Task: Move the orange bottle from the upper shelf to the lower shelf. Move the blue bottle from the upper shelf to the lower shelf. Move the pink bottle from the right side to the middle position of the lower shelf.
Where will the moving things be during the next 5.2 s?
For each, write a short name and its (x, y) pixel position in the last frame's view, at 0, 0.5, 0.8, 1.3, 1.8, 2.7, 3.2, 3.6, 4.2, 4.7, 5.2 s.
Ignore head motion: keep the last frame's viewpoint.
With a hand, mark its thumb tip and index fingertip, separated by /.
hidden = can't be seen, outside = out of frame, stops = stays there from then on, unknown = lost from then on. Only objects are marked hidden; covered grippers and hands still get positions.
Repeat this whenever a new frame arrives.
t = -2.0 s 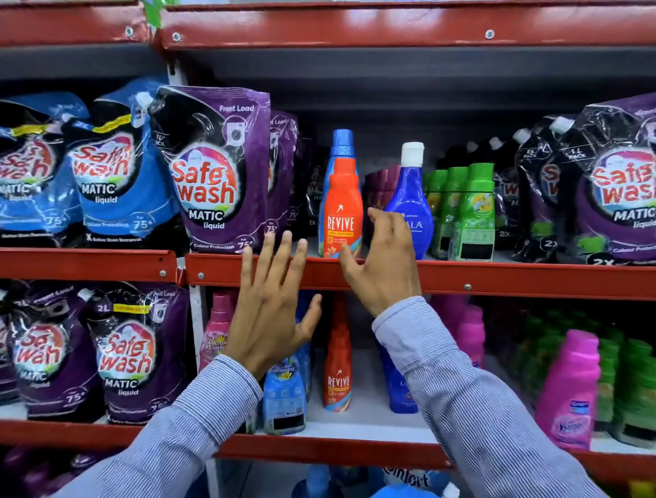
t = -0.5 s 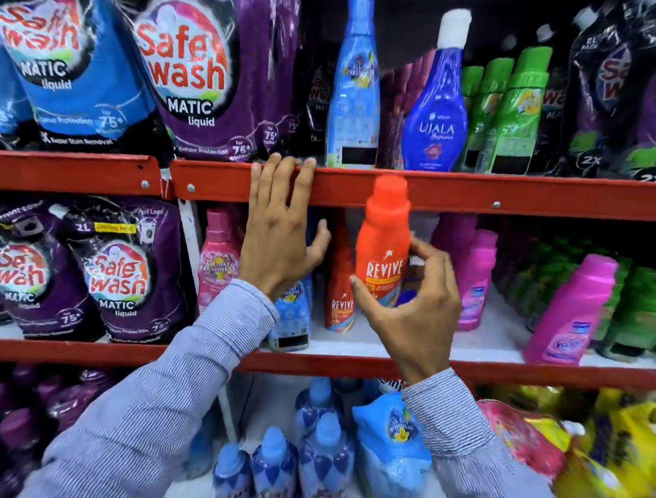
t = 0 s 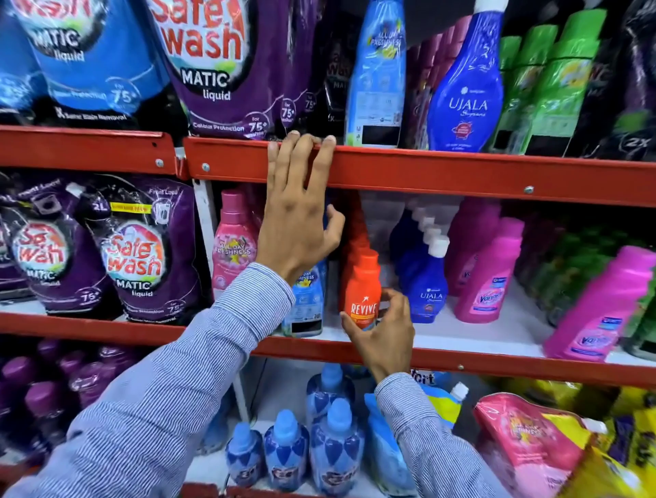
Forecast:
dark blue Ujala bottle with white cap: (468, 87) (468, 87) (468, 87) (468, 87) (466, 83) (512, 224) (444, 298) (437, 303) stops
pink Vanish bottle: (603, 307) (603, 307) (603, 307) (603, 307) (603, 307) (603, 307) (603, 307) (603, 307) (603, 307) (605, 304) (575, 305)
left hand: (329, 206)/(322, 136) (328, 208)/(322, 136) (329, 210)/(322, 136) (392, 211)/(390, 137) (391, 211)/(394, 137) (402, 207)/(393, 143) (403, 207)/(392, 144) (400, 207)/(390, 143) (478, 359)/(485, 306) (466, 419)/(470, 358) (468, 419)/(470, 359)
right hand: (344, 313)/(380, 294) (337, 319)/(373, 302) (365, 305)/(394, 287) (472, 142)/(514, 121) (429, 114)/(503, 85) (472, 251)/(549, 217) (419, 319)/(465, 297) (411, 322)/(455, 303) (555, 347)/(579, 340) (548, 327)/(627, 319) (536, 324)/(596, 312)

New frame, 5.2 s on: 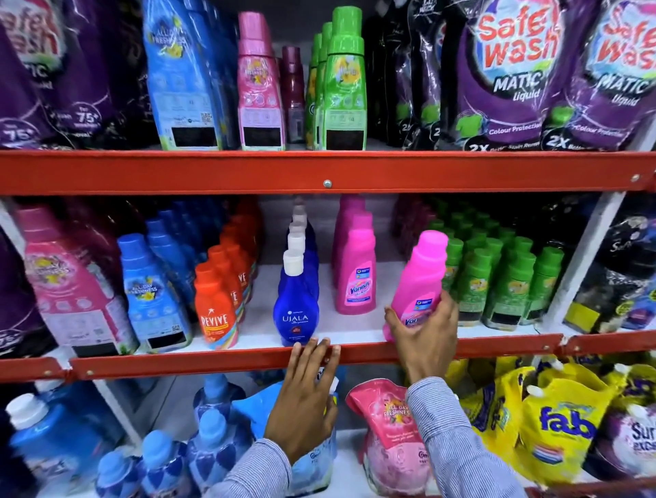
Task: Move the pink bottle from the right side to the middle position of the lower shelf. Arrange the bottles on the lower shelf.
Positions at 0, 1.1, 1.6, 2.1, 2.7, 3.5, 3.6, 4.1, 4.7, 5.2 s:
pink Vanish bottle: (419, 287) (363, 287) stops
left hand: (334, 411)/(335, 351) (296, 400)/(297, 351) (194, 351)/(184, 319) (201, 346)/(196, 311) (200, 344)/(198, 309) (288, 341)/(276, 306) (288, 340)/(276, 305) (293, 340)/(279, 305) (294, 343)/(285, 304) (367, 343)/(348, 303)
right hand: (387, 310)/(439, 293) (350, 314)/(376, 300) (228, 343)/(239, 315) (238, 339)/(236, 309) (238, 336)/(236, 306) (312, 331)/(326, 305) (314, 332)/(324, 305) (311, 329)/(316, 303) (337, 335)/(334, 316) (384, 322)/(388, 299)

